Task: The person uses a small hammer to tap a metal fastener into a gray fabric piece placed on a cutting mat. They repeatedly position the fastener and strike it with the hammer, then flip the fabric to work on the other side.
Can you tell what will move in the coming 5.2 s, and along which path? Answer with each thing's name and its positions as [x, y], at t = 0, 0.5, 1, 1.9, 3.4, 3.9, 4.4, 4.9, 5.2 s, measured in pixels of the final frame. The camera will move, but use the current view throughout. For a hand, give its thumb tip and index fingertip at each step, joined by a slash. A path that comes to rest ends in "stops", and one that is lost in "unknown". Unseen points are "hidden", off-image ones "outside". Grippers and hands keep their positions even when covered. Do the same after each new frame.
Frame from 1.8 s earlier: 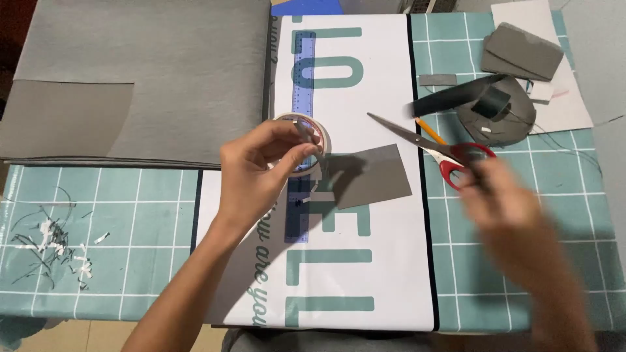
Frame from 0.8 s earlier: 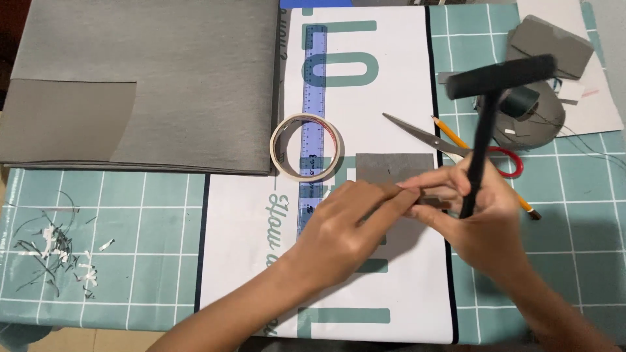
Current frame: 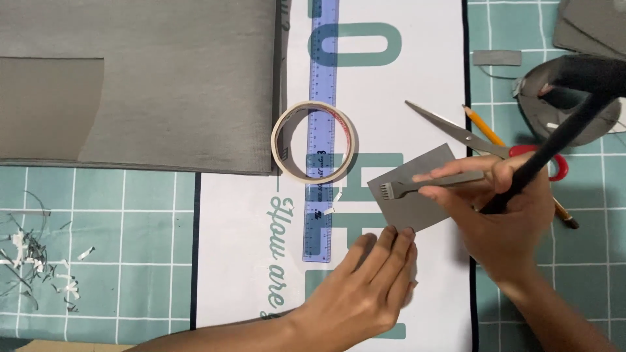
small black hammer: [577, 119] [575, 123] [569, 114] [546, 107] [518, 101] [511, 107] [505, 111] [474, 135] [425, 129]
metal pronged stitching chisel: [432, 182] [435, 185] [436, 188] [435, 190] [428, 194] [428, 194] [427, 195] [423, 199] [421, 199]
left hand: [416, 276]/[412, 244] [402, 258]/[406, 245] [397, 258]/[404, 240] stops
right hand: [429, 185]/[491, 192] [431, 188]/[495, 189] [434, 192]/[494, 187] [429, 190]/[491, 193] [412, 204]/[470, 179] [411, 202]/[453, 178] [414, 203]/[453, 175] [405, 206]/[403, 193] [404, 211]/[390, 191]

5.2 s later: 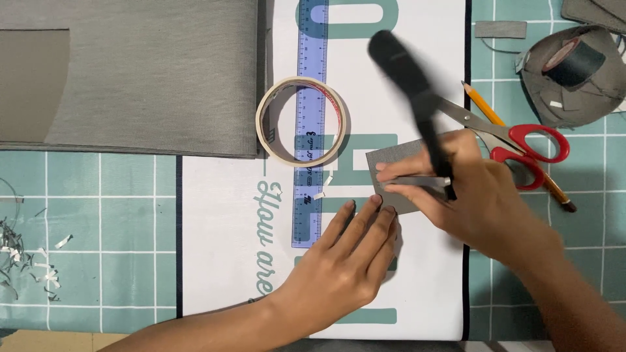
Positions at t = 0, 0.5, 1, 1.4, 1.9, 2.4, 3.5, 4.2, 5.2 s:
small black hammer: [421, 106] [394, 110] [403, 110] [396, 112] [388, 114] [384, 114] [386, 113] [383, 117] [378, 119]
right hand: [397, 193]/[383, 172] [392, 186]/[402, 165] [395, 187]/[400, 167] [394, 186]/[403, 170] [394, 187]/[395, 171] [396, 184]/[402, 167] [396, 186]/[400, 172] [395, 185]/[410, 167] [400, 185]/[406, 169]

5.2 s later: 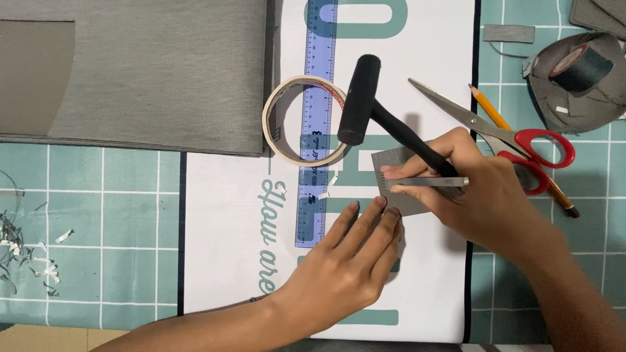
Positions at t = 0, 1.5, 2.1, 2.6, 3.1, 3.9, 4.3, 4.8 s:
small black hammer: [385, 119] [376, 119] [367, 124] [368, 114] [355, 124] [362, 106] [613, 65] outside
metal pronged stitching chisel: [425, 182] [422, 180] [419, 181] [420, 177] [413, 181] [429, 181] [443, 181] [416, 183]
left hand: [388, 242]/[398, 225] [387, 243]/[397, 226] [388, 245]/[398, 226] [389, 246]/[400, 227] [389, 243]/[398, 227] [450, 194]/[438, 182] [439, 195]/[437, 184] [425, 191]/[409, 174]
right hand: [405, 186]/[411, 171] [405, 185]/[402, 174] [406, 190]/[409, 171] [402, 184]/[402, 175] [393, 195]/[406, 171] [411, 184]/[427, 175] [452, 188]/[525, 174] [436, 186]/[527, 186]

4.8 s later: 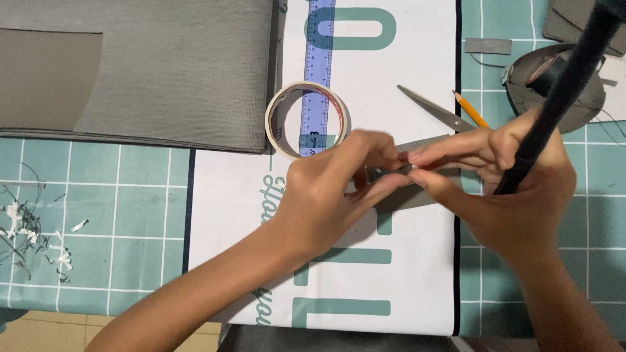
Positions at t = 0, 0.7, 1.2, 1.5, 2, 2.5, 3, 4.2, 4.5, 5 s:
small black hammer: [577, 73] [459, 104] [435, 89] [430, 87] [418, 86] [387, 101] [381, 100] [336, 116] [351, 105] [542, 97]
metal pronged stitching chisel: [396, 170] [418, 171] [415, 169] [414, 167] [413, 167] [408, 174] [408, 172] [389, 175] [381, 175] [390, 172]
left hand: [405, 178]/[390, 161] [380, 230]/[373, 200] [379, 232]/[373, 199] [380, 231]/[373, 200] [379, 232]/[374, 199] [379, 234]/[366, 215] [376, 232]/[371, 199] [346, 194]/[349, 183] [391, 185]/[388, 161] [394, 185]/[393, 168]
right hand: [415, 173]/[488, 168] [382, 180]/[424, 157] [383, 183]/[429, 164] [381, 181]/[431, 164] [382, 183]/[422, 160] [382, 187]/[407, 159] [381, 184]/[397, 162] [378, 194]/[389, 166] [387, 185]/[401, 163] [526, 174]/[537, 172]

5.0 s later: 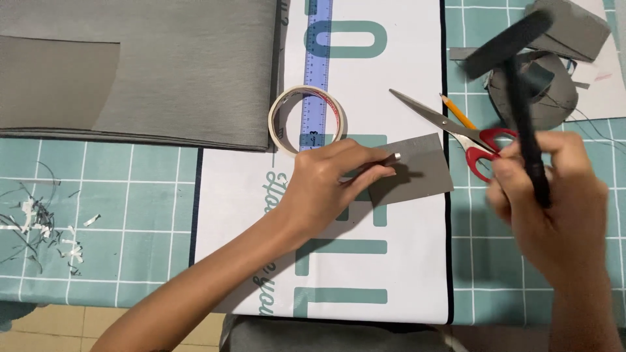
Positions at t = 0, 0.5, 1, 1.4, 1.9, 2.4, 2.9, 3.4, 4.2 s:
small black hammer: [516, 93] [481, 156] [407, 103] [408, 112] [425, 130] [426, 145] [404, 131] [383, 133] [466, 110]
metal pronged stitching chisel: [384, 161] [388, 158] [388, 162] [388, 164] [392, 169] [391, 173] [389, 168] [383, 168] [385, 162]
left hand: [389, 173]/[387, 157] [387, 172]/[384, 158] [383, 175]/[382, 164] [388, 240]/[374, 208] [354, 187]/[364, 168] [333, 187]/[361, 167] [342, 191]/[351, 177] [345, 193]/[350, 186] [388, 175]/[384, 163]
right hand: [507, 162]/[516, 160] [541, 219]/[512, 210] [392, 165]/[393, 150] [390, 159]/[394, 153] [398, 163]/[403, 160] [403, 170]/[404, 167] [392, 166]/[395, 159] [378, 171]/[384, 163] [484, 171]/[464, 168]

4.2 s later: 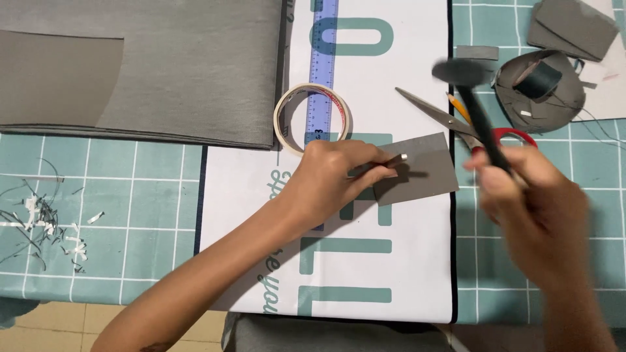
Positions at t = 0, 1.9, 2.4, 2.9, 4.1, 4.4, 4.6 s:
small black hammer: [473, 110] [506, 141] [439, 175] [457, 152] outside outside outside
left hand: [393, 174]/[390, 162] [387, 170]/[383, 163] [387, 174]/[383, 166] [387, 175]/[380, 169] stops
right hand: [491, 171]/[470, 167] [591, 229]/[586, 231] [536, 237]/[517, 229] [499, 210]/[509, 222] [554, 52]/[530, 138] [583, 62]/[538, 138] [598, 67]/[531, 142]

